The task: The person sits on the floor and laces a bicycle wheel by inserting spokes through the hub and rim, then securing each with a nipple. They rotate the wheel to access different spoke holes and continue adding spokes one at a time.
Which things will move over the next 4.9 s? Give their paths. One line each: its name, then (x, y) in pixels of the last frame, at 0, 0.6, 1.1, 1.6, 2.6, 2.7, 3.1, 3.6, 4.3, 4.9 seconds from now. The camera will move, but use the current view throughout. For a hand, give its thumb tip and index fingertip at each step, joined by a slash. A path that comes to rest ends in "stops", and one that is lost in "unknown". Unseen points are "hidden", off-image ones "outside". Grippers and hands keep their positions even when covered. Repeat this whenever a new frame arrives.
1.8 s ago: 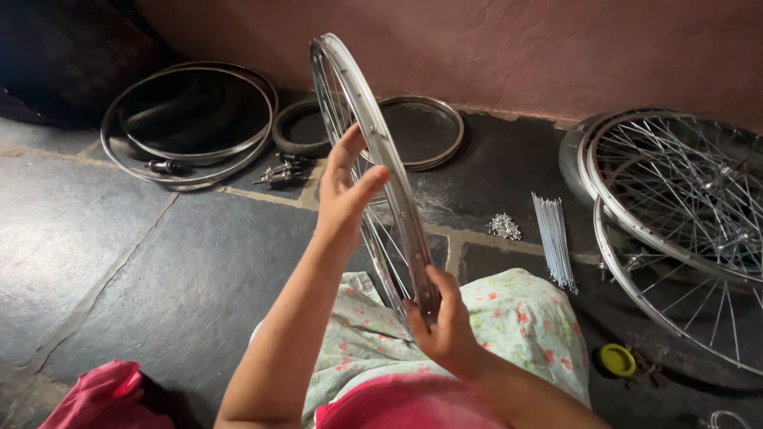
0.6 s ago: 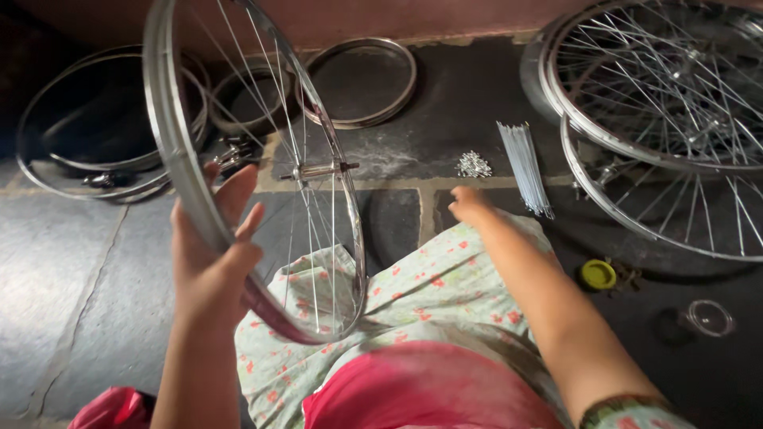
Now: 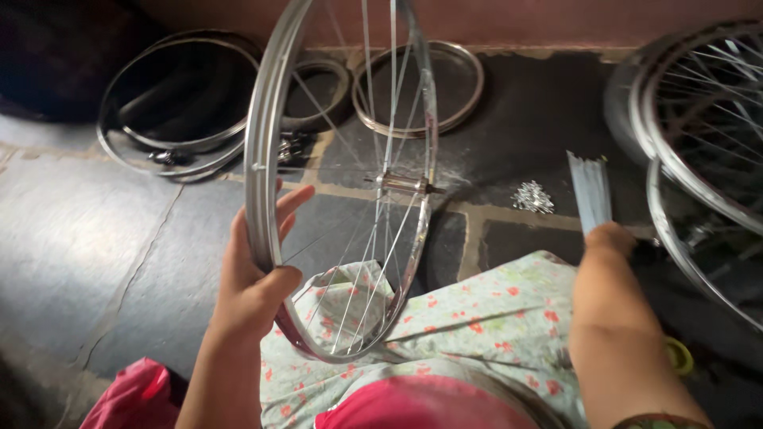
partly laced silver bicycle wheel: (370, 176) (363, 164) (376, 171) (362, 169) (362, 170) (363, 170) (363, 171) (381, 172) (402, 178) (391, 181)
thin silver spoke: hidden hidden hidden (512, 172) (493, 186) (492, 187) (489, 186) (442, 189) hidden hidden
left hand: (288, 280)/(274, 185) (263, 249)/(241, 160) (268, 263)/(248, 193) (242, 260)/(214, 190) (244, 270)/(211, 194) (244, 271)/(210, 195) (245, 272)/(211, 197) (288, 313)/(257, 252) (348, 181)/(353, 171) (299, 135)/(299, 141)
right hand: (607, 226)/(609, 229) (626, 221)/(633, 222) (602, 174)/(604, 165) (581, 176)/(548, 179) (564, 181)/(531, 190) (562, 181)/(529, 191) (558, 180)/(526, 189) (493, 183)/(473, 187) (456, 194)/(454, 189) (442, 208)/(442, 186)

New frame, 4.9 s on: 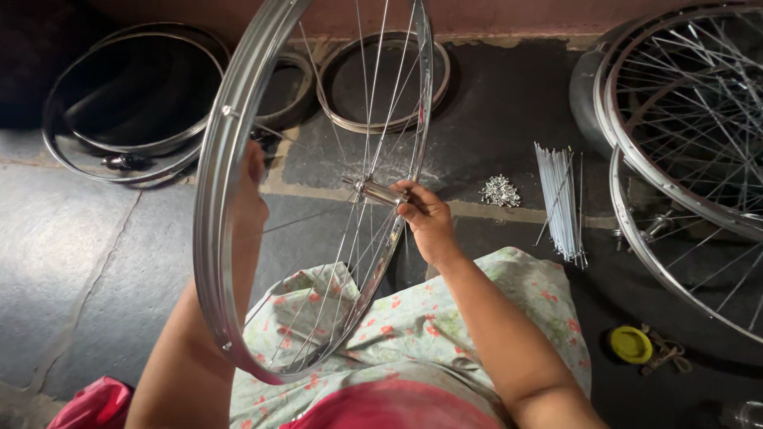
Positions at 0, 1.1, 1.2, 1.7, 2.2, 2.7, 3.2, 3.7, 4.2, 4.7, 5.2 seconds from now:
partly laced silver bicycle wheel: (348, 182) (338, 183) (337, 183) (337, 186) (328, 190) (313, 196) (276, 185) (263, 176) (264, 188) (291, 207) (288, 201)
thin silver spoke: hidden (317, 125) (315, 125) (295, 177) (271, 236) (262, 251) (255, 264) (243, 241) hidden hidden hidden
left hand: (242, 139)/(244, 145) (293, 72)/(313, 57) (293, 63)/(318, 57) (231, 203)/(256, 177) (221, 334)/(226, 259) (202, 381)/(189, 372) (208, 361)/(198, 348) (197, 318)/(190, 292) (279, 285)/(276, 263) (351, 320)/(337, 298) (352, 294)/(362, 281)
right hand: (401, 208)/(402, 185) (388, 216)/(391, 185) (388, 217)/(391, 185) (386, 209)/(381, 202) (385, 206)/(382, 207) (491, 160)/(489, 150) (478, 198)/(479, 195) (484, 185)/(488, 191) (418, 245)/(418, 236) (354, 399)/(352, 395) (378, 371)/(378, 363)

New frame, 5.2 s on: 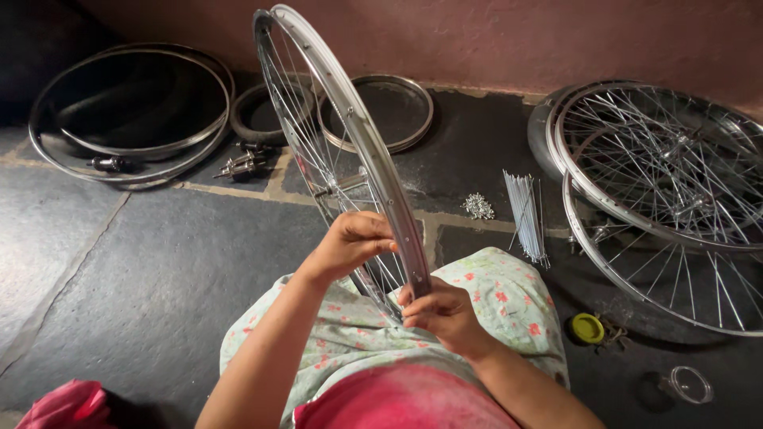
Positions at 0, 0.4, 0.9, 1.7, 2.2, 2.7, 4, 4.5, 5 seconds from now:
left hand: (397, 249)/(405, 240) (408, 242)/(410, 239) (408, 243)/(412, 239) (410, 239)/(415, 234) (412, 235)/(416, 234) (411, 238)/(414, 233) (408, 237)/(411, 233) (405, 237)/(412, 234) (411, 239)/(423, 239)
right hand: (407, 323)/(407, 316) (409, 326)/(409, 317) (436, 300)/(438, 291) (425, 240)/(426, 232) (426, 238)/(423, 231) (425, 237)/(426, 232) (423, 237)/(422, 231) (426, 256)/(418, 244) (437, 266)/(427, 245)

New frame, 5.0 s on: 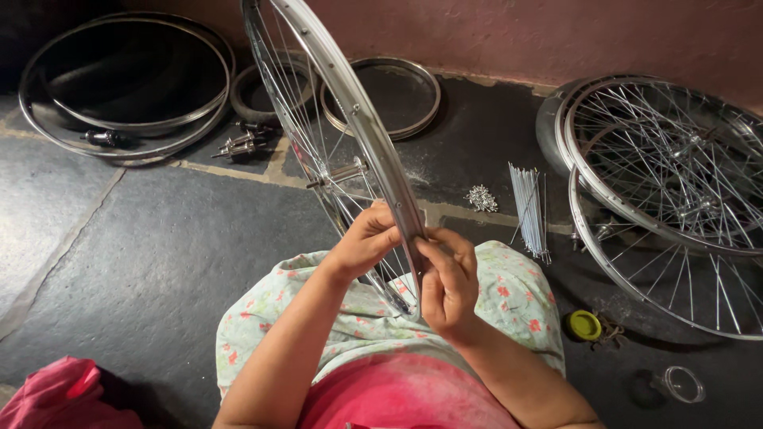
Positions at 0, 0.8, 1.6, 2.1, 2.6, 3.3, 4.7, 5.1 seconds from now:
small silver spoke nipple: (416, 237) (409, 250) (407, 247) (409, 253) (408, 251) (408, 248) hidden hidden
left hand: (407, 235)/(420, 235) (404, 241)/(412, 243) (400, 245)/(406, 230) (406, 285)/(404, 278) (407, 284)/(405, 276) (412, 304)/(412, 273) (411, 303)/(421, 268) (410, 305)/(424, 269)
right hand: (434, 264)/(425, 242) (428, 272)/(452, 243) (418, 290)/(426, 268) (418, 289)/(426, 273) (420, 288)/(424, 276) (423, 289)/(423, 282) (353, 196)/(369, 127) (364, 184)/(362, 129)

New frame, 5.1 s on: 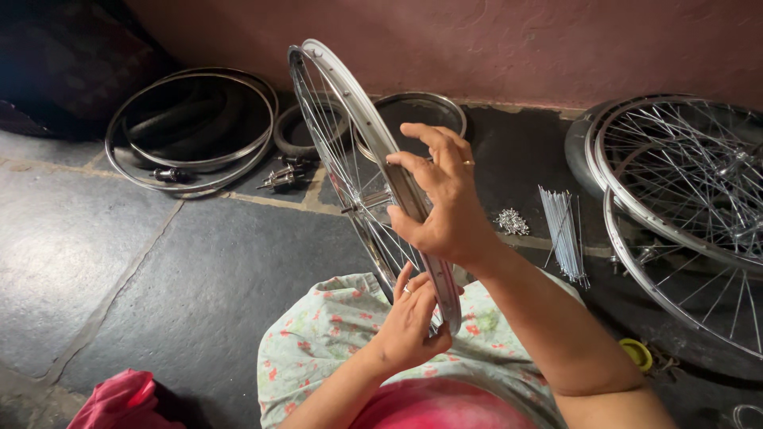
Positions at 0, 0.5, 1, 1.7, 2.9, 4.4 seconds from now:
partly laced silver bicycle wheel: (374, 194) (371, 194) (356, 192) (343, 181) (370, 179) (361, 174)
left hand: (442, 328)/(455, 291) (441, 324)/(437, 283) (385, 277)/(333, 218) (315, 263)/(291, 205) (285, 284)/(266, 222) (260, 255)/(240, 195)
right hand: (395, 208)/(392, 159) (393, 210)/(387, 159) (377, 216)/(377, 166) (551, 246)/(560, 241) (572, 253)/(578, 253) (506, 198)/(491, 199)

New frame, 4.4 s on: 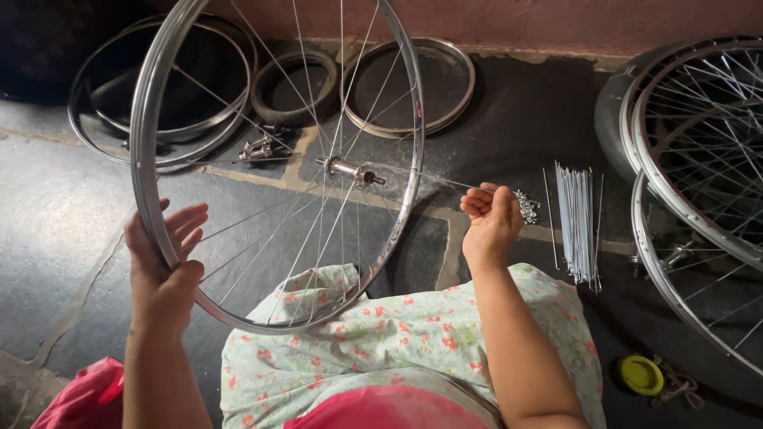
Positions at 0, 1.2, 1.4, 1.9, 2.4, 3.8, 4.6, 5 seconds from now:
partly laced silver bicycle wheel: (320, 164) (318, 166) (321, 166) (321, 166) (324, 168) (344, 181) stops
thin silver spoke: (439, 179) (438, 182) (439, 182) (441, 184) (419, 182) (325, 181) (321, 139) (319, 106)
left hand: (192, 272)/(160, 202) (196, 285)/(161, 216) (199, 285)/(163, 218) (199, 286)/(164, 219) (204, 286)/(168, 223) (266, 159)/(269, 163) (326, 60)/(258, 69) (298, 53)/(310, 55)
right hand: (505, 188)/(487, 186) (506, 192)/(487, 191) (505, 194)/(487, 192) (510, 195)/(492, 194) (486, 195)/(470, 193) (410, 204)/(419, 193) (401, 207)/(406, 203) (401, 207)/(407, 203)

